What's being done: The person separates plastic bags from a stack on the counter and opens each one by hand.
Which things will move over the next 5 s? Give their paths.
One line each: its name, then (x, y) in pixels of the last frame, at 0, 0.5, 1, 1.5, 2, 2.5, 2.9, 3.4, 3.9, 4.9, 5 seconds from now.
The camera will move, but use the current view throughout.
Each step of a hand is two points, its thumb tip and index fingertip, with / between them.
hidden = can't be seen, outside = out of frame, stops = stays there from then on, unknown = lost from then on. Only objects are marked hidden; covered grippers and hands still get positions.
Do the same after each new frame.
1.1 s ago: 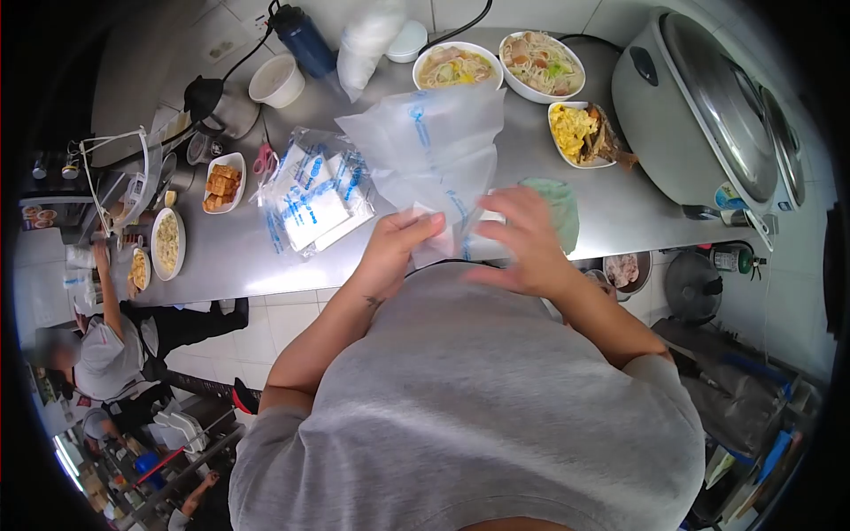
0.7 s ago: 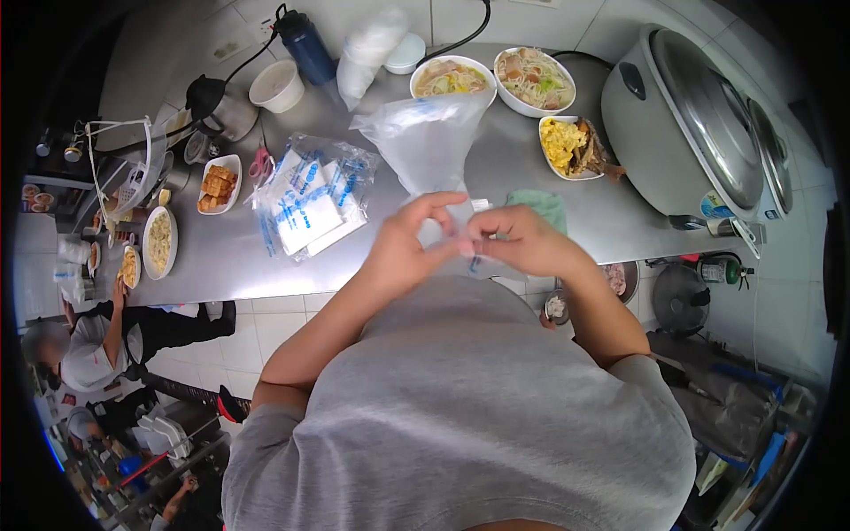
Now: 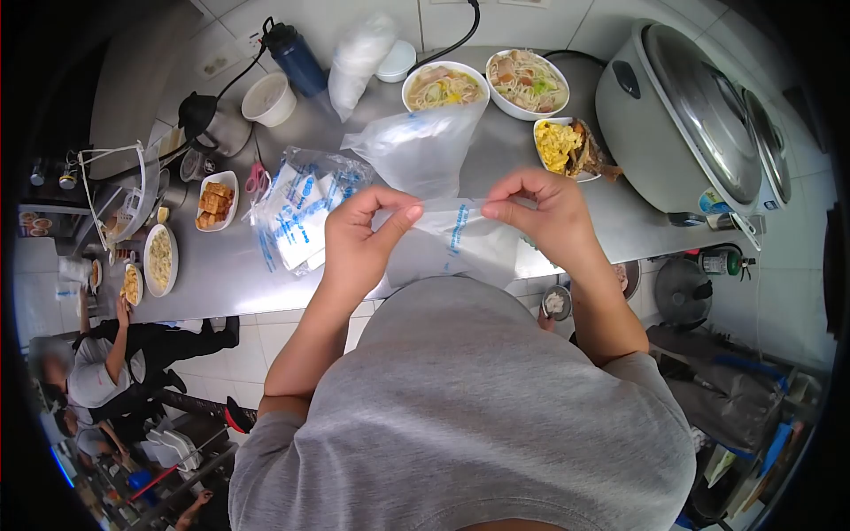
clear plastic bag with blue print: (452, 242) (480, 245) (507, 251) (477, 255) (419, 154) (420, 145) (420, 145) (420, 145) hidden hidden hidden
clear plastic bag with blue print: hidden hidden hidden hidden (450, 243) (449, 239) (452, 235) (456, 241) (453, 190) (411, 142) (411, 142)
left hand: (419, 212)/(417, 200) (458, 232)/(462, 204) (457, 227)/(446, 228) (361, 173)/(373, 197) (397, 184)/(406, 182) (409, 224)/(405, 216) (439, 246)/(437, 225) (432, 224)/(438, 225) (366, 140)/(369, 153) (415, 230)/(408, 197) (417, 235)/(404, 194)
right hand: (488, 211)/(489, 206) (484, 212)/(479, 208) (484, 219)/(479, 210) (533, 137)/(506, 152) (450, 159)/(445, 166) (473, 221)/(474, 216) (469, 230)/(467, 226) (481, 201)/(479, 197) (508, 99)/(498, 111) (451, 227)/(457, 191) (441, 241)/(442, 209)

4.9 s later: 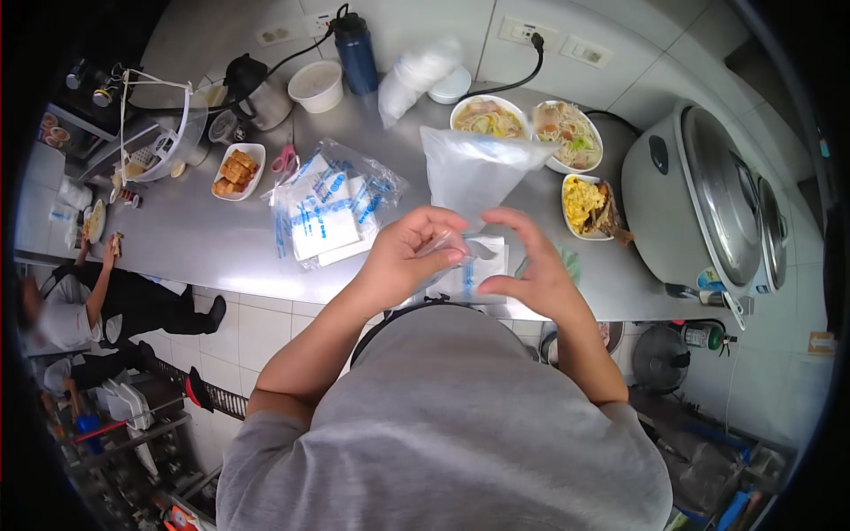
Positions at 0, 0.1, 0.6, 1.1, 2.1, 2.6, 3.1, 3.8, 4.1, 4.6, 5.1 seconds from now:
clear plastic bag with blue print: (465, 268) (467, 275) (482, 290) (524, 222) (452, 182) (452, 182) (452, 182) (452, 182) (452, 182) hidden hidden
clear plastic bag with blue print: hidden hidden hidden (431, 282) (466, 269) (467, 273) (473, 267) (405, 305) (360, 327) (495, 322) (498, 221)
left hand: (461, 256)/(461, 224) (465, 261)/(462, 220) (475, 278)/(472, 277) (441, 127)/(457, 130) (447, 274)/(446, 252) (449, 261)/(451, 247) (468, 265)/(468, 251) (412, 253)/(407, 244) (324, 252)/(332, 257) (433, 218)/(452, 222) (429, 149)/(435, 144)
right hand: (489, 260)/(502, 228) (481, 271)/(489, 243) (520, 262)/(513, 257) (549, 167)/(532, 165) (485, 264)/(492, 249) (480, 259)/(484, 251) (488, 261)/(490, 254) (461, 217)/(464, 215) (391, 253)/(401, 249) (554, 159)/(524, 146) (545, 151)/(528, 124)

